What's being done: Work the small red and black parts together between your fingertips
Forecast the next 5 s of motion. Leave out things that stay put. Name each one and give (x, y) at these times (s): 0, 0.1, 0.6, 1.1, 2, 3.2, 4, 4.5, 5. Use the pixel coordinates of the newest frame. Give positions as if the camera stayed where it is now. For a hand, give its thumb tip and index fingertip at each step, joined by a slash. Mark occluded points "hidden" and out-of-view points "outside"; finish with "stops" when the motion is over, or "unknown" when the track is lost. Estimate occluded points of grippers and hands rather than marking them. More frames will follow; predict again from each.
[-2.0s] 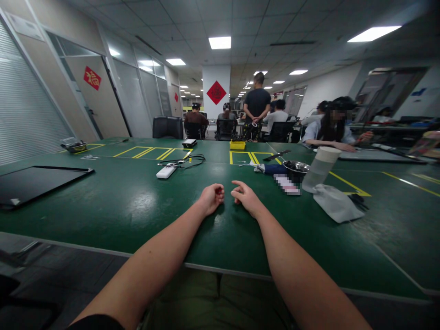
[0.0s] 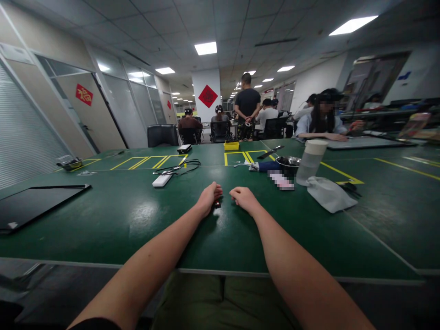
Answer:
left hand: (214, 184)/(219, 188) (219, 190)/(222, 189) (224, 208)/(227, 200) (220, 205)/(222, 198) (221, 203)/(223, 200) (221, 200)/(222, 197) (222, 201)/(222, 198) (219, 200)/(220, 196) (220, 203)/(222, 198)
right hand: (231, 193)/(230, 197) (235, 196)/(233, 198) (232, 199)/(228, 197) (229, 204)/(228, 204) (225, 203)/(224, 200) (226, 194)/(224, 198) (226, 196)/(225, 198) (227, 191)/(226, 197) (225, 201)/(224, 199)

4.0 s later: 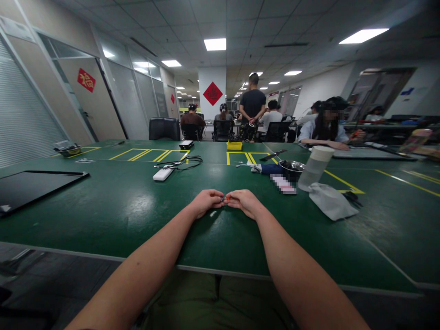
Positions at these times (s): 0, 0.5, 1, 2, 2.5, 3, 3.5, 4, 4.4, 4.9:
right hand: (229, 195)/(227, 197) (229, 190)/(228, 196) (227, 200)/(226, 198) (227, 200)/(226, 198) (233, 185)/(228, 196) (226, 202)/(225, 199) (232, 188)/(228, 195) (226, 201)/(226, 199) (232, 187)/(228, 195) (226, 199)/(226, 197)

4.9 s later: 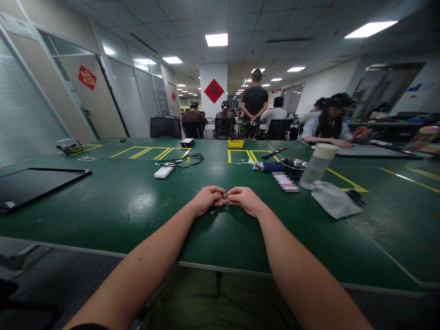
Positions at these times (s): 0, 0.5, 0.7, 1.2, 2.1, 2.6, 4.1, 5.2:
right hand: (227, 197)/(227, 195) (233, 188)/(229, 192) (229, 198)/(228, 196) (230, 192)/(229, 193) (235, 183)/(231, 192) (228, 199)/(228, 196) (229, 198)/(228, 194) (231, 192)/(232, 187)

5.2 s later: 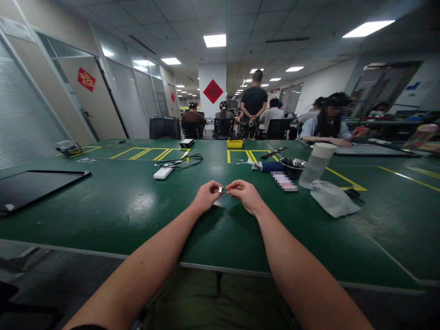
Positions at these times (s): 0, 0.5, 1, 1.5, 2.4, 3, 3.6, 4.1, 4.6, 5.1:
small red and black toy: (221, 190) (224, 192) (224, 193) (225, 193) (224, 192) (226, 190) hidden hidden hidden (100, 208)
left hand: (222, 194)/(223, 190) (224, 197)/(225, 193) (223, 197)/(224, 193) (223, 196)/(229, 192) (222, 191)/(226, 188) (223, 189)/(227, 191) (225, 195)/(224, 197) (225, 204)/(221, 204) (133, 200)/(128, 204) (92, 193)/(99, 199)
right hand: (230, 192)/(231, 187) (227, 197)/(227, 191) (227, 197)/(227, 193) (225, 201)/(227, 193) (230, 193)/(226, 186) (226, 195)/(225, 187) (232, 184)/(227, 186) stops

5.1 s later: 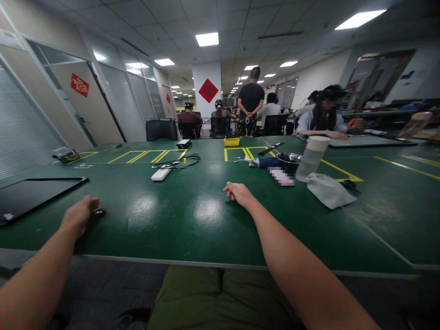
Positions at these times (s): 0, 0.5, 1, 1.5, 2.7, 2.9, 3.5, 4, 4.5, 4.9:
small red and black toy: (99, 213) (149, 198) (231, 199) (231, 197) (226, 193) stops
left hand: (90, 199)/(98, 204) (152, 188)/(155, 190) (231, 187)/(233, 187) (229, 201)/(233, 198) (224, 195)/(226, 192) (224, 194)/(226, 192) (224, 192)/(226, 190) stops
right hand: (228, 183)/(225, 192) (229, 182)/(225, 192) (238, 186)/(238, 193) (236, 201)/(234, 200) (230, 192)/(229, 189) stops

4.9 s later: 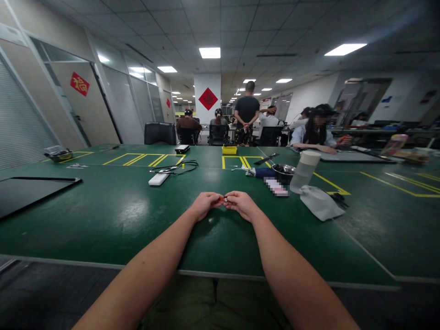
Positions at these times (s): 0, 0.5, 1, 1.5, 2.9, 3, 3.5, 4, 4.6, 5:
right hand: (226, 199)/(226, 197) (226, 198)/(226, 197) (226, 200)/(225, 197) (225, 200)/(225, 197) (227, 200)/(226, 196) (227, 200)/(225, 196) (225, 196)/(225, 195) (233, 186)/(227, 194) (227, 199)/(226, 195) (228, 190)/(226, 193)

